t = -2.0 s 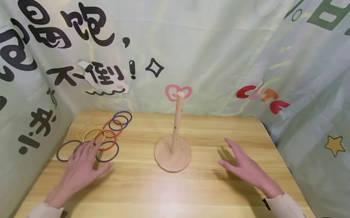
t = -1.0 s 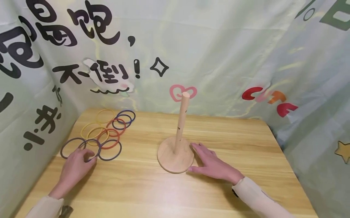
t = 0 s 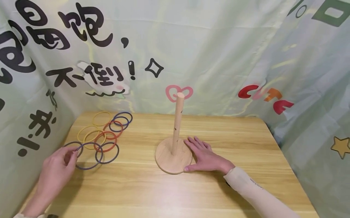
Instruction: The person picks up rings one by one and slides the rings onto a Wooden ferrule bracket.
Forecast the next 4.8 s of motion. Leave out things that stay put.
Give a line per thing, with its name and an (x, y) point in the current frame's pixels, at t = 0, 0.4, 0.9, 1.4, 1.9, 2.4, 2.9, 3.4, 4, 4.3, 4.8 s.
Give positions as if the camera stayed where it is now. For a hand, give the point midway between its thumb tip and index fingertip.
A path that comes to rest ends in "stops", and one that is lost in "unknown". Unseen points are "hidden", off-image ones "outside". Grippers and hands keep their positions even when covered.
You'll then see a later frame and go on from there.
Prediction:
blue plastic ring: (88, 156) (102, 151) (123, 137) (141, 113) (173, 101) (177, 115) (176, 132) (176, 148) (174, 154) stops
left hand: (79, 151) (92, 148) (112, 132) (130, 106) (161, 94) (168, 108) (169, 126) (169, 143) (168, 148) (166, 148) (152, 149)

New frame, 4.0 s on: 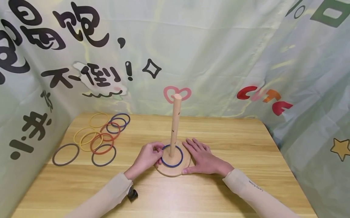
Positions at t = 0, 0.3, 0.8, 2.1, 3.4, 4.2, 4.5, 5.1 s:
red plastic ring: (102, 144) (102, 144) (102, 144) (102, 145) (127, 146) (146, 117) (161, 110) (176, 116)
left hand: (166, 150) (164, 150) (150, 151) (106, 156) (117, 140) (136, 109) (150, 102) (166, 108)

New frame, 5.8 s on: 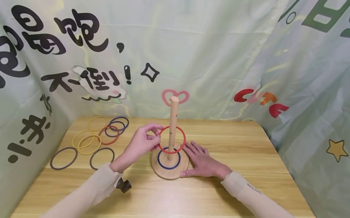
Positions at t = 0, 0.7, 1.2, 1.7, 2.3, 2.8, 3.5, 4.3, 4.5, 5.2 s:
red plastic ring: (172, 140) (169, 156) (169, 157) stops
blue plastic ring: (102, 159) (102, 159) (102, 159) (102, 159) (102, 159) (102, 159) (106, 157) (129, 157) (136, 159) (151, 125)
left hand: (164, 134) (164, 151) (164, 153) (162, 153) (143, 155) (119, 160) (112, 167) (127, 153) (130, 153) (142, 117)

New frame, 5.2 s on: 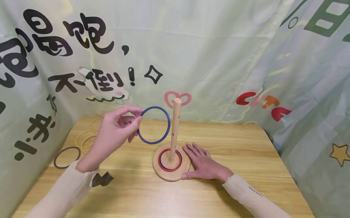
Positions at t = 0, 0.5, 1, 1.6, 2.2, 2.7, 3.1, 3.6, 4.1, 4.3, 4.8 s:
blue plastic ring: (154, 125) (174, 109) (174, 121) (171, 145) (170, 157) stops
left hand: (145, 118) (163, 102) (166, 115) (165, 139) (166, 151) (165, 154) (160, 152) (132, 150) (104, 149) stops

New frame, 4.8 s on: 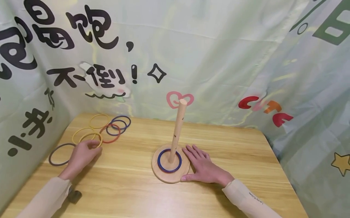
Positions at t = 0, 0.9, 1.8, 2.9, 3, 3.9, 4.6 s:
yellow plastic ring: (91, 142) (101, 149) (136, 147) (177, 112) (177, 114) (171, 145) (170, 158)
left hand: (102, 147) (103, 150) (131, 135) (170, 102) (170, 105) (167, 138) (166, 152)

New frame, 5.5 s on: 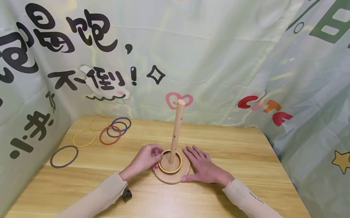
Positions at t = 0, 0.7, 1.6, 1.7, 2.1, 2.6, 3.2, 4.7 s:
red plastic ring: (110, 135) (110, 135) (111, 135) (110, 135) (115, 138) (127, 142) (145, 152) (176, 119)
left hand: (166, 156) (143, 145) (118, 140) (119, 141) (121, 146) (127, 146) (139, 146) (166, 112)

